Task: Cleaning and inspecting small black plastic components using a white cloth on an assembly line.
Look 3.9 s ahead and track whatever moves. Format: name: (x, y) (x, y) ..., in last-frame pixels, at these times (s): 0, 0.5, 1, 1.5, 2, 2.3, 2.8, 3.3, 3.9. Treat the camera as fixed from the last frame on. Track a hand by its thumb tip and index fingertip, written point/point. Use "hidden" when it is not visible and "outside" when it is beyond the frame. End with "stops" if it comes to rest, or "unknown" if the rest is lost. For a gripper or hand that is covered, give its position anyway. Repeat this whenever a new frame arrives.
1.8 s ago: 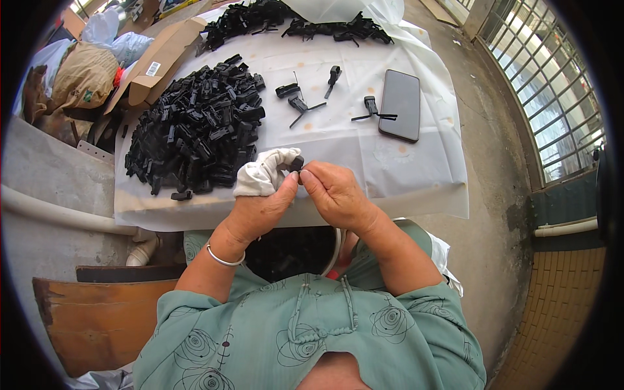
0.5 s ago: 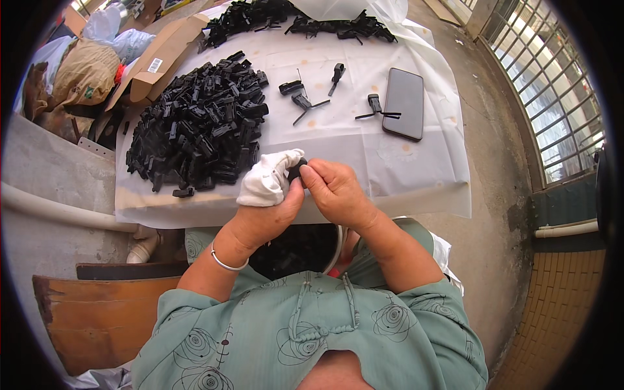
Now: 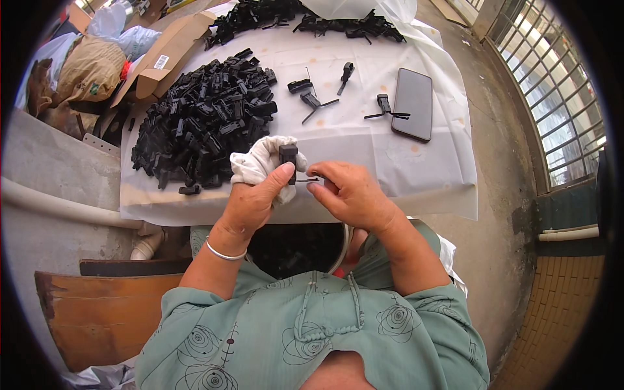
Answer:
small black plastic part: (289, 159) (305, 178) (303, 171) hidden hidden hidden hidden hidden hidden
small black plastic part: (310, 100) (310, 100) (310, 100) (310, 100) (311, 111) (312, 118) (313, 131) (314, 145) (322, 166)
small black plastic part: (299, 86) (299, 86) (299, 86) (299, 86) (317, 102) (328, 112) stops
small metal trimming blade: (314, 175) (324, 177) (330, 166) (337, 155) (342, 145) (339, 141) hidden hidden (344, 161)
left hand: (291, 165)/(291, 144) (302, 187)/(317, 162) (304, 179)/(313, 161) (265, 113)/(272, 88) (314, 100)/(316, 95) (305, 117)/(309, 111) (318, 137)/(310, 111) (321, 149)/(320, 135) (323, 177)/(326, 159)
right hand: (318, 178)/(316, 175) (311, 188)/(318, 181) (310, 176)/(315, 184) (317, 152)/(325, 159) (333, 147)/(338, 141) (327, 146)/(339, 132) (305, 171)/(322, 174) (312, 189)/(334, 178) (328, 162)/(342, 168)

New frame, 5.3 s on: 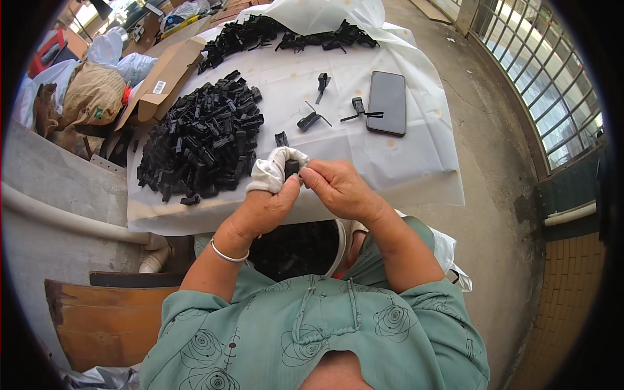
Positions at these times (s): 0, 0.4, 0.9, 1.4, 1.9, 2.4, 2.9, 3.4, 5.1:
small black plastic part: (308, 121) (308, 121) (308, 121) (312, 183) (289, 154) (304, 165) (297, 164) (302, 167) (299, 172)
left hand: (297, 178)/(303, 162) (289, 177)/(297, 162) (238, 128)/(239, 93) (295, 205)/(309, 197) (285, 151)/(286, 146) (296, 167)/(299, 155) (300, 176)/(299, 158) (304, 177)/(303, 156) (302, 181)/(309, 164)
right hand: (304, 172)/(310, 180) (292, 166)/(297, 177) (329, 122)/(338, 122) (314, 167)/(324, 177) (305, 178)/(308, 160) (303, 162)/(315, 162) (304, 165)/(312, 179) (304, 168)/(307, 180) (306, 172)/(313, 181)

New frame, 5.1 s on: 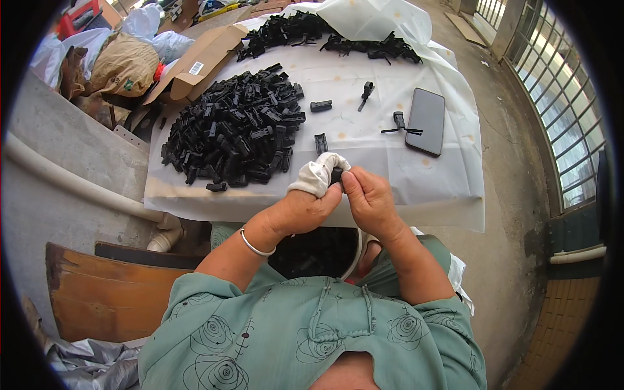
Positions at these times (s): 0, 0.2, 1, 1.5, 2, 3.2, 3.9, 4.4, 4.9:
small black plastic part: (399, 120) (399, 120) (398, 124) (360, 146) (356, 143) (361, 164) (358, 164) (345, 159) (334, 153)
small metal trimming blade: hidden hidden hidden (374, 162) hidden hidden hidden hidden (353, 178)
left hand: (337, 184)/(347, 169) (335, 185)/(345, 169) (384, 117)/(391, 116) (354, 157)/(350, 141) (356, 160)/(346, 137) (354, 176)/(356, 155) (352, 177)/(353, 159) (347, 169)/(346, 150) (333, 159)/(338, 143)
right hand: (342, 175)/(347, 185) (339, 172)/(344, 183) (362, 167)/(369, 171) (370, 163)/(375, 155) (350, 172)/(353, 180) (361, 168)/(365, 182) (359, 169)/(361, 182) (352, 169)/(350, 174) (351, 181)/(350, 173)

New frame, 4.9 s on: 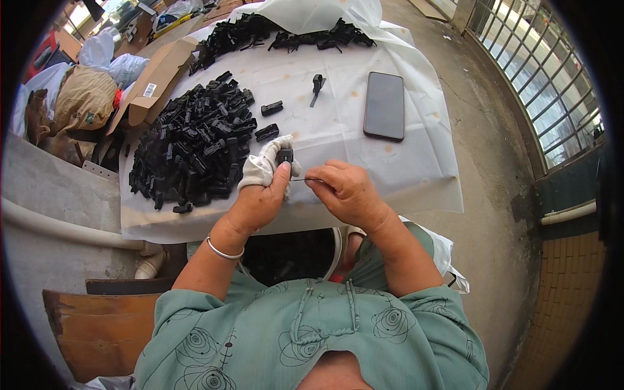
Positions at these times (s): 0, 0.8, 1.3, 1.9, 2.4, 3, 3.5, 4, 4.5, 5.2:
small black plastic part: (285, 159) (296, 171) (300, 171) hidden hidden hidden hidden hidden hidden hidden
small black plastic part: (318, 83) (318, 83) (318, 83) (318, 83) (318, 102) (294, 172) (303, 168) (307, 171) (309, 186) (312, 192)
small metal trimming blade: (314, 179) hidden hidden hidden (329, 161) hidden hidden hidden hidden hidden
left hand: (289, 164)/(293, 146) (304, 180)/(309, 163) (303, 181)/(310, 165) (293, 95)/(295, 75) (331, 108)/(320, 98) (290, 174)/(290, 165) (299, 175)/(297, 163) (302, 176)/(305, 164) (302, 189)/(310, 174) (305, 194)/(310, 179)
right hand: (312, 183)/(310, 175) (313, 172)/(314, 177) (306, 171)/(314, 181) (304, 172)/(316, 183) (316, 167)/(324, 162) (294, 203)/(294, 192) (300, 192)/(300, 182) (293, 200)/(293, 185) (306, 180)/(311, 175) (310, 182)/(312, 173)

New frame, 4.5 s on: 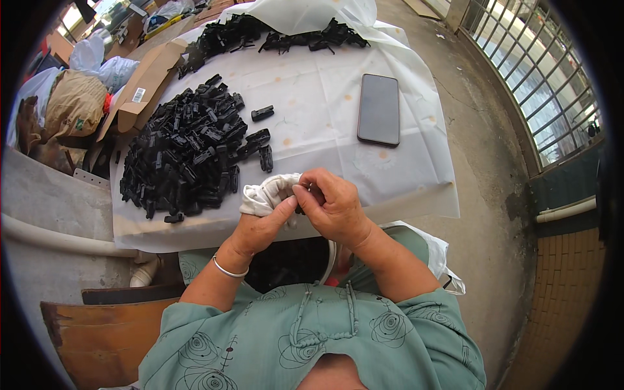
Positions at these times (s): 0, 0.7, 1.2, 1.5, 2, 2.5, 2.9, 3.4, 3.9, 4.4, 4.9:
small black plastic part: (301, 195) (304, 201) (303, 200) (304, 198) (300, 193) (285, 191) (279, 194) (255, 187) (274, 198) (272, 193) hidden
left hand: (294, 198)/(302, 182) (297, 202)/(302, 186) (295, 202)/(301, 189) (295, 200)/(300, 188) (291, 201)/(297, 185) (287, 203)/(287, 178) (285, 203)/(282, 180) (261, 192)/(258, 171) (281, 207)/(288, 187) (276, 199)/(280, 181) (198, 113)/(196, 100)
right hand: (298, 188)/(303, 183) (302, 190)/(304, 181) (299, 190)/(301, 181) (300, 189)/(302, 181) (298, 189)/(300, 177) (297, 183)/(295, 179) (288, 192)/(294, 199) (288, 200)/(291, 197) (288, 194)/(292, 190) (279, 193)/(289, 199) (303, 177)/(307, 179)

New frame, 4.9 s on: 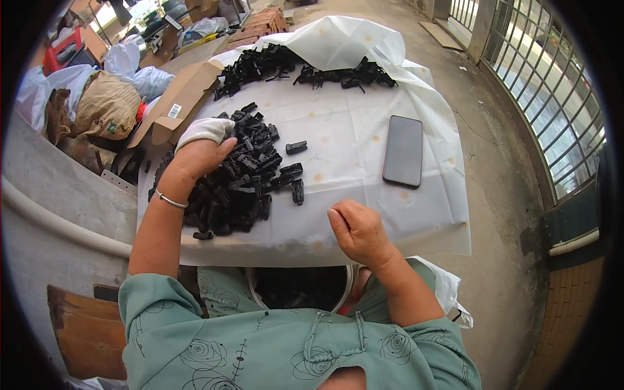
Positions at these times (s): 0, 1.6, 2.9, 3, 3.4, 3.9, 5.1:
white plastic table sheet: (334, 159) (345, 114) (341, 109) stops
bunch of black plastic parts with sprues: (346, 76) (346, 76) (347, 139) (347, 146) (342, 164) (273, 199) (273, 199)
small black plastic part: hidden hidden hidden hidden (346, 177) (353, 195) (291, 236)
left hand: (235, 140)/(233, 127) outside (336, 140)/(344, 130) (335, 154)/(349, 142) (333, 180)/(348, 155) (309, 166)/(315, 141) (294, 244)/(299, 221)
right hand: (332, 212)/(335, 213) (325, 223)/(324, 222) (347, 208)/(346, 211) (367, 202)/(365, 208) (354, 187)/(366, 170) (361, 198)/(370, 186) (302, 243)/(308, 247)

